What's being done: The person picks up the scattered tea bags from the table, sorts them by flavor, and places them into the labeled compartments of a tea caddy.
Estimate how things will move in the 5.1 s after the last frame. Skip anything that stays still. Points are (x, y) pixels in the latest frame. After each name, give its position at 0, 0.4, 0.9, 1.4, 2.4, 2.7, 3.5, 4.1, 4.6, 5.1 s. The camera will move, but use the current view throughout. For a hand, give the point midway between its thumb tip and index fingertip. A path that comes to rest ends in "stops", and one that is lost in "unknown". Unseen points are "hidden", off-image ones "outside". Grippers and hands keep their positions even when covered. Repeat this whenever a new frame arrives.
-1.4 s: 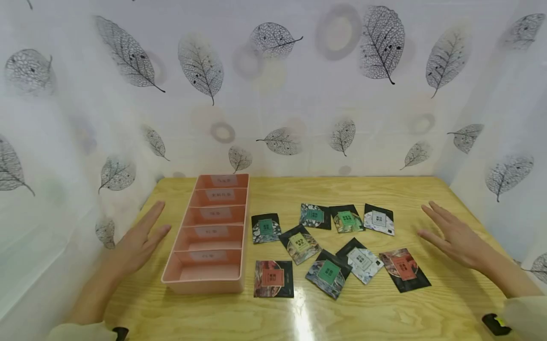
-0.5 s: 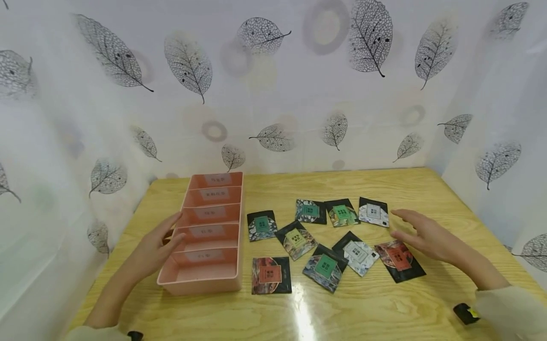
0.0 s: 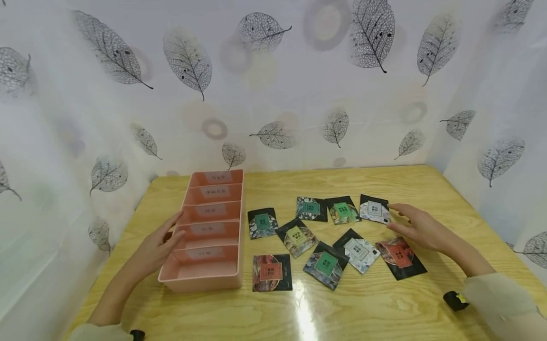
red and black tea bag: (401, 258) (401, 258) (400, 258) (405, 260) (397, 243) (375, 233) (302, 227) (260, 218) (228, 214) (212, 222)
right hand: (388, 216) (388, 225) (389, 252) (394, 257) (394, 231) (373, 222) (300, 215) (260, 206) (229, 205) (212, 216)

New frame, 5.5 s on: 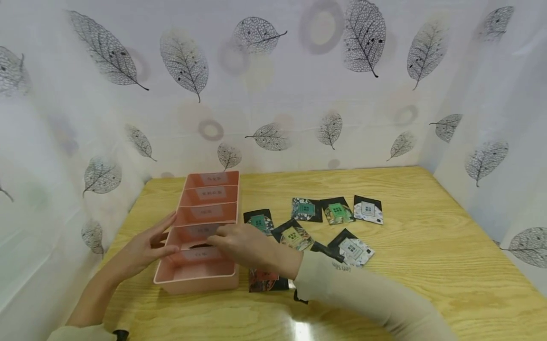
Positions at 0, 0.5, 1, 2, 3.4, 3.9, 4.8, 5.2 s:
teal and black tea bag: (307, 210) (307, 210) (307, 210) (307, 210) (301, 208) (302, 206) (305, 203) (303, 195)
right hand: (211, 244) (216, 248) (230, 233) (323, 181) (298, 205) (299, 197) (301, 197) (307, 187)

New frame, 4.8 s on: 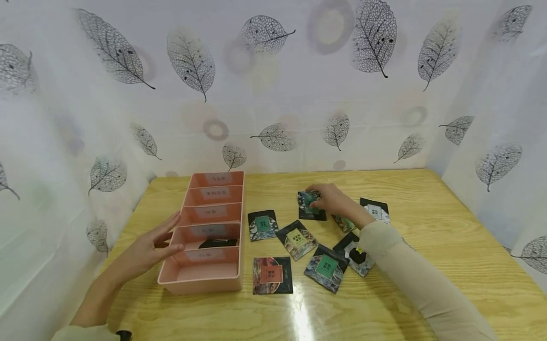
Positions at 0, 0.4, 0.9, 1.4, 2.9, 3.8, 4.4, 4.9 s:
teal and black tea bag: (311, 206) (309, 197) (302, 194) (274, 185) hidden hidden hidden hidden
right hand: (307, 199) (313, 188) (307, 182) (279, 175) (226, 203) (243, 190) (284, 205) (295, 221)

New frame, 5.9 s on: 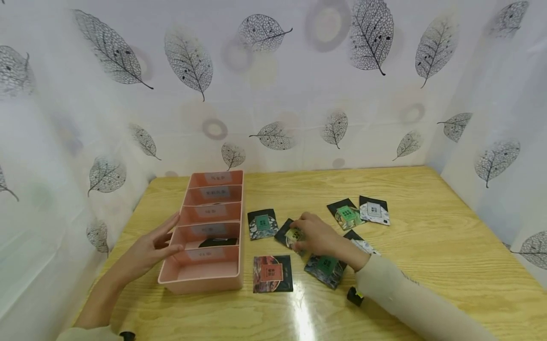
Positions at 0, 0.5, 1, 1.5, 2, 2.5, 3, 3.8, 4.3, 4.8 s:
yellow and black tea bag: (292, 235) (292, 232) (292, 231) (290, 233) (291, 233) (292, 231) (293, 232) (305, 225) (305, 216) (288, 202)
right hand: (291, 238) (293, 233) (294, 234) (294, 232) (298, 230) (298, 238) (299, 232) (312, 215) (313, 204) (297, 190)

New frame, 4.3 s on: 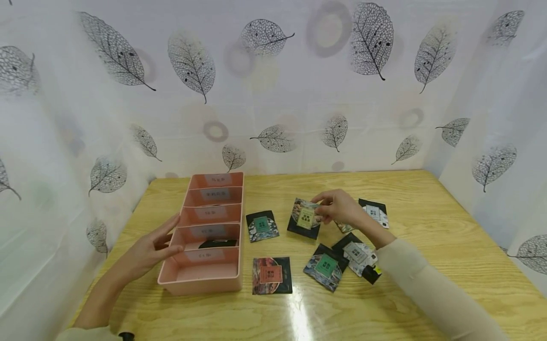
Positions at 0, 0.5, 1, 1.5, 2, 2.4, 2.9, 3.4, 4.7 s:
yellow and black tea bag: (305, 218) (289, 204) (263, 186) (248, 176) (235, 168) (226, 169) (222, 184) hidden hidden
right hand: (313, 206) (297, 193) (270, 173) (255, 165) (244, 160) (234, 166) (229, 181) (234, 187) (267, 173)

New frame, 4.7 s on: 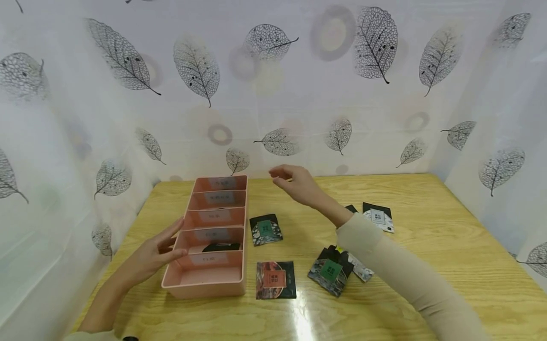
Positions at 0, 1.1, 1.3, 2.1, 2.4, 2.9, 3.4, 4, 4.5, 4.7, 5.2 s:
right hand: (271, 176) (340, 194) (353, 195) (376, 219) (373, 219) (375, 220) (369, 218) (376, 216) (384, 212) (387, 208) (382, 199)

